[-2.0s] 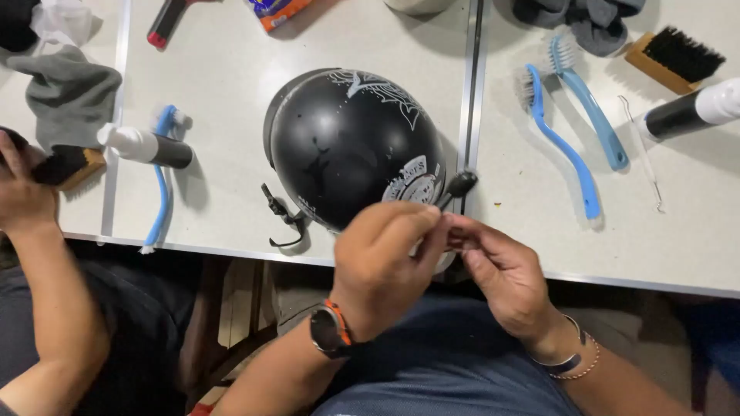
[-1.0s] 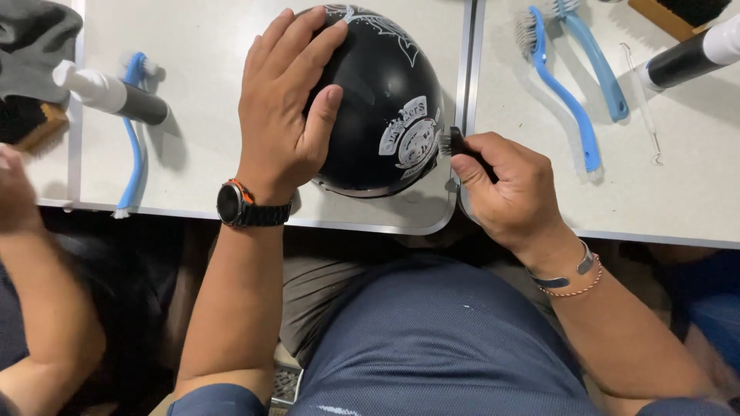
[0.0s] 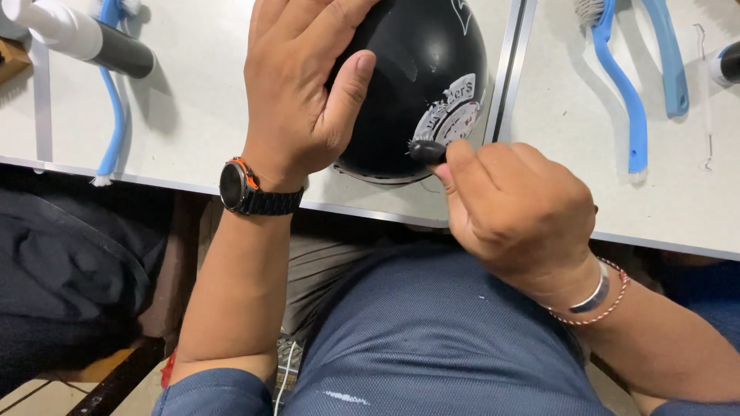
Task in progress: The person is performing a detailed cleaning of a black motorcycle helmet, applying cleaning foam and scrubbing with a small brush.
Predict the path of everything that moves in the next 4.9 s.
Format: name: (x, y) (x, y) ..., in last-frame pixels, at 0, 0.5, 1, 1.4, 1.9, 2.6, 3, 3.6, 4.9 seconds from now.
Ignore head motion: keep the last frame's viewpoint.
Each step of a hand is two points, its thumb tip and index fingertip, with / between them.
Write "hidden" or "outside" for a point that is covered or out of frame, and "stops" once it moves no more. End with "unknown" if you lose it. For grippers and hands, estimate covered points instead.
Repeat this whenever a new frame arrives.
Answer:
small black brush: (445, 156) (490, 100) (455, 141) (483, 121) (528, 124) (512, 82) (498, 108) (501, 106) (492, 118)
left hand: (365, 49)/outside (366, 49)/(364, 33) (364, 51)/(368, 27) (364, 47)/(344, 63) (364, 45)/(341, 63) (366, 43)/(339, 59) (366, 48)/(364, 28) (363, 46)/(334, 62) (363, 47)/(360, 25)
right hand: (452, 150)/(458, 158) (484, 106)/(523, 151) (455, 138)/(499, 181) (475, 117)/(522, 170) (510, 124)/(514, 92) (513, 81)/(507, 67) (504, 98)/(491, 89) (508, 97)/(495, 85) (504, 104)/(488, 98)

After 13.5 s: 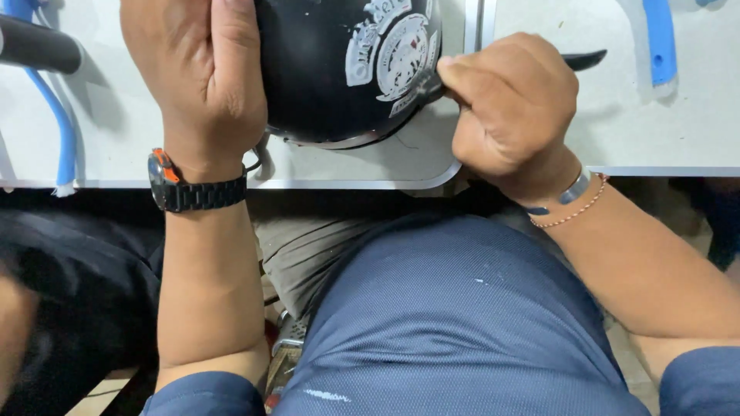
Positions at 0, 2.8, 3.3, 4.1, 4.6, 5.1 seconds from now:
small black brush: (509, 75) (505, 62) (504, 55) (503, 52) (464, 50) (459, 67)
right hand: (476, 67)/(447, 73) (475, 91)/(438, 72) (458, 48)/(444, 65) (475, 41)/(445, 57) (436, 61)/(459, 78) (437, 75)/(439, 29)

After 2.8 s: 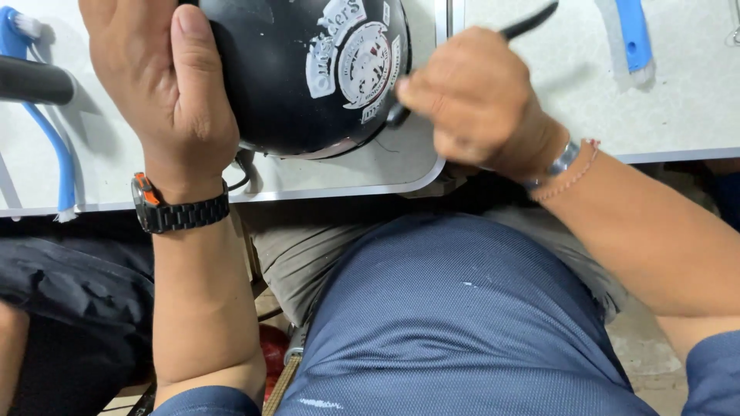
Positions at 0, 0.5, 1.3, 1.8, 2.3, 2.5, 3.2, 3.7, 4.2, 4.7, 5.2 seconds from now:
small black brush: (472, 62) (470, 56) (470, 53) (433, 54) (428, 70) (422, 72) (410, 105) (410, 104) (419, 44) (394, 95) (380, 106)
left hand: (176, 11)/(195, 20) (176, 12)/outside (177, 6)/outside (181, 10)/outside (178, 10)/outside (180, 11)/outside (179, 11)/outside (180, 15)/outside (181, 17)/outside stops
right hand: (447, 92)/(407, 77) (424, 52)/(413, 70) (442, 43)/(413, 62) (407, 66)/(430, 81) (408, 80)/(403, 35) (404, 82)/(401, 35) (400, 105)/(402, 57) (399, 102)/(398, 89) (403, 61)/(455, 118) (400, 93)/(388, 53) (399, 88)/(391, 53)

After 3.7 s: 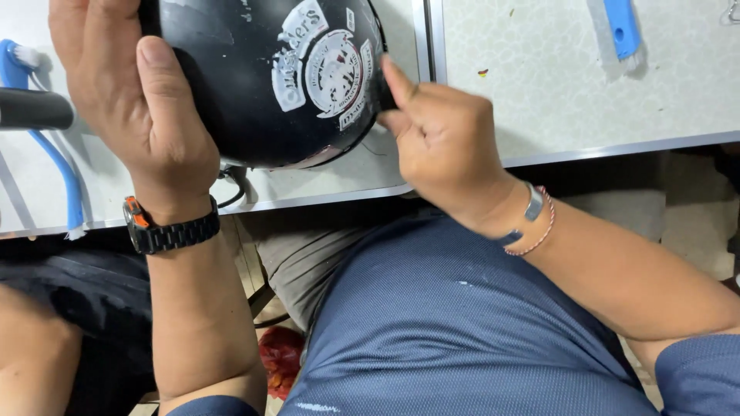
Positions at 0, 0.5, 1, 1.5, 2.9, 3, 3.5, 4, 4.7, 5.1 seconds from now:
small black brush: (395, 104) (397, 43) (376, 96) (361, 109) (398, 87) (410, 37) (427, 61) (404, 155) outside outside
black motorcycle helmet: (269, 67) (274, 65) (273, 66) (271, 63) (256, 48) (264, 45) (258, 40) (257, 37) (219, 60) (219, 60)
left hand: (144, 37)/outside (146, 39)/outside (144, 40)/outside (139, 42)/outside (147, 32)/outside (146, 31)/outside (141, 33)/outside (141, 34)/outside (120, 72)/outside (88, 26)/(104, 24)
right hand: (385, 102)/(380, 90) (384, 61)/(439, 115) (384, 94)/(363, 55) (380, 89)/(360, 57) (394, 70)/(352, 41) (398, 39)/outside (398, 42)/outside (387, 151)/(319, 134) outside outside

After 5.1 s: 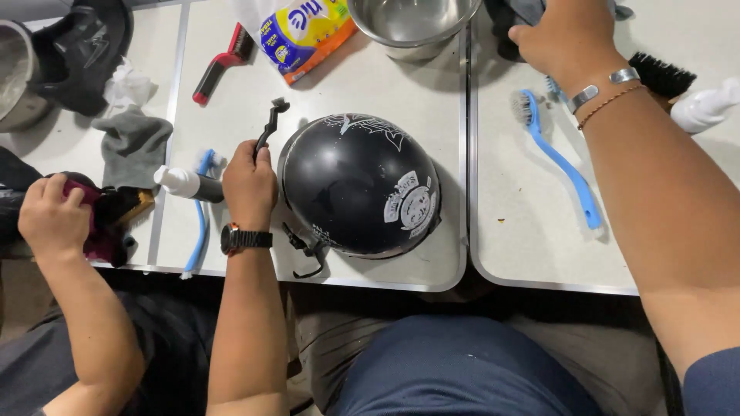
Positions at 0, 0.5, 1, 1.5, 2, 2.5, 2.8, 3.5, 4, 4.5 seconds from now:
small black brush: (265, 135) (307, 118) (332, 110) stops
black motorcycle helmet: (360, 185) (360, 185) (350, 173) (373, 179) (371, 182) (380, 186) (379, 189) (363, 185) (355, 186) (415, 181)
grey cleaning cloth: (518, 17) (560, 40) (383, 202) (418, 218) (402, 202) (433, 232) (473, 260) (531, 207) stops
left hand: (261, 151)/(266, 149) (283, 134)/(280, 103) (324, 158)/(338, 127) (324, 156)/(338, 129) (321, 156)/(337, 127) (319, 158)/(335, 130) (320, 163)/(333, 133) (282, 203)/(276, 163) (270, 208)/(277, 162) (342, 211)/(330, 171)
right hand: (512, 28)/outside (495, 71)/(510, 36) (387, 207)/(379, 157) (395, 269)/(413, 199) (345, 290)/(367, 199) (427, 272)/(431, 221) (508, 294)/(483, 265) (469, 264)/(461, 215) (460, 226)/(451, 201) (531, 236)/(528, 206)

